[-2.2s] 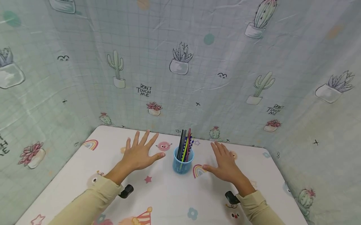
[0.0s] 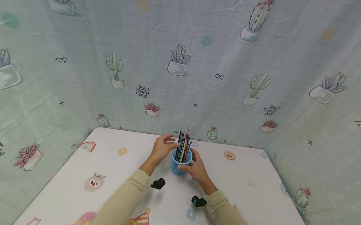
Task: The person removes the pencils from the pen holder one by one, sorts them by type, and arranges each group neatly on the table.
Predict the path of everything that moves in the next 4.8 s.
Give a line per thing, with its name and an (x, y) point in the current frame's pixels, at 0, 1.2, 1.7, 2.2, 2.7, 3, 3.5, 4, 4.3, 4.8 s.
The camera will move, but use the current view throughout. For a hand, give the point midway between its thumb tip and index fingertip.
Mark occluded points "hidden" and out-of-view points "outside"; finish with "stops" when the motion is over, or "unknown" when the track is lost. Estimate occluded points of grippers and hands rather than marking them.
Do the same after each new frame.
black and silver striped pencil: (178, 148) (177, 147) (177, 140) (176, 134) (171, 127) (166, 126) (154, 129) (141, 133) (137, 135) (128, 140)
left hand: (176, 139) (178, 137) (177, 130) (176, 123) (171, 116) (166, 115) (154, 117) (141, 121) (137, 123) (130, 127)

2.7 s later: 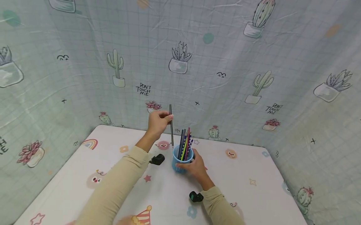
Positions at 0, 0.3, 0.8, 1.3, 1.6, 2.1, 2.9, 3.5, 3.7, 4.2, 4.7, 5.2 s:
black and silver striped pencil: (171, 126) (166, 125) (155, 128) (142, 131) (138, 133) (129, 138) (123, 144) (119, 151) (118, 153) (116, 157) (114, 162) (113, 163)
left hand: (171, 115) (166, 114) (154, 116) (142, 120) (138, 121) (131, 126) (125, 133) (122, 139) (121, 141) (120, 145) (117, 150) (116, 152)

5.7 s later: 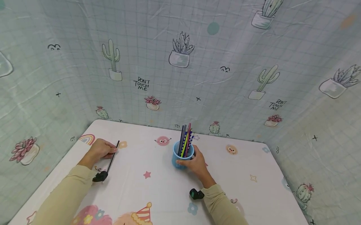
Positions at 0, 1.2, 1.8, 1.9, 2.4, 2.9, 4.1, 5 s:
left hand: (115, 150) (123, 144) (148, 142) (153, 141) (172, 142) (179, 145) (184, 150) (183, 149)
right hand: (181, 153) (181, 154) (181, 153) (181, 154) (181, 153) (181, 153) (188, 152) (191, 136)

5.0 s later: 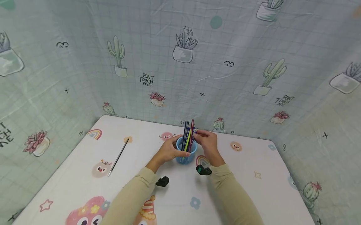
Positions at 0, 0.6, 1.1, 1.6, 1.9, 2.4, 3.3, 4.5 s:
blue pencil with white dots: (192, 141) (193, 141) (199, 135) (206, 129) (213, 129) (220, 134) (223, 147) (219, 160)
right hand: (194, 132) (197, 128) (203, 121) (209, 114) (216, 113) (222, 119) (223, 129) (218, 143)

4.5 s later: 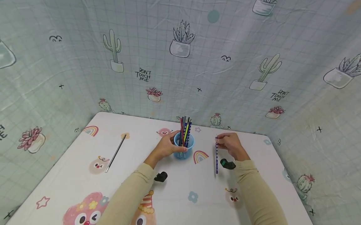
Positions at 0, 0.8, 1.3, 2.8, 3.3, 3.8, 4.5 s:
blue pencil with white dots: (217, 156) (214, 162) (212, 165) (208, 164) stops
right hand: (216, 139) (212, 146) (211, 148) (214, 148) (210, 144) (201, 142) (187, 144)

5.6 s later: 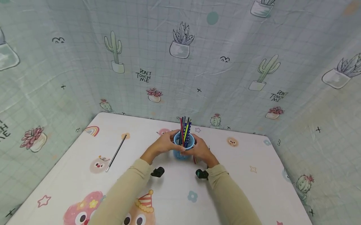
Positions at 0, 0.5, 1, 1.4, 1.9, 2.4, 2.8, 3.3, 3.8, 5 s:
dark navy pencil: hidden hidden (182, 134) (180, 134) (179, 130) (176, 114) (166, 112) (149, 118) (135, 127) (122, 146)
left hand: (182, 139) (178, 126) (182, 127) (181, 127) (179, 122) (176, 104) (167, 102) (151, 107) (137, 116) (125, 137)

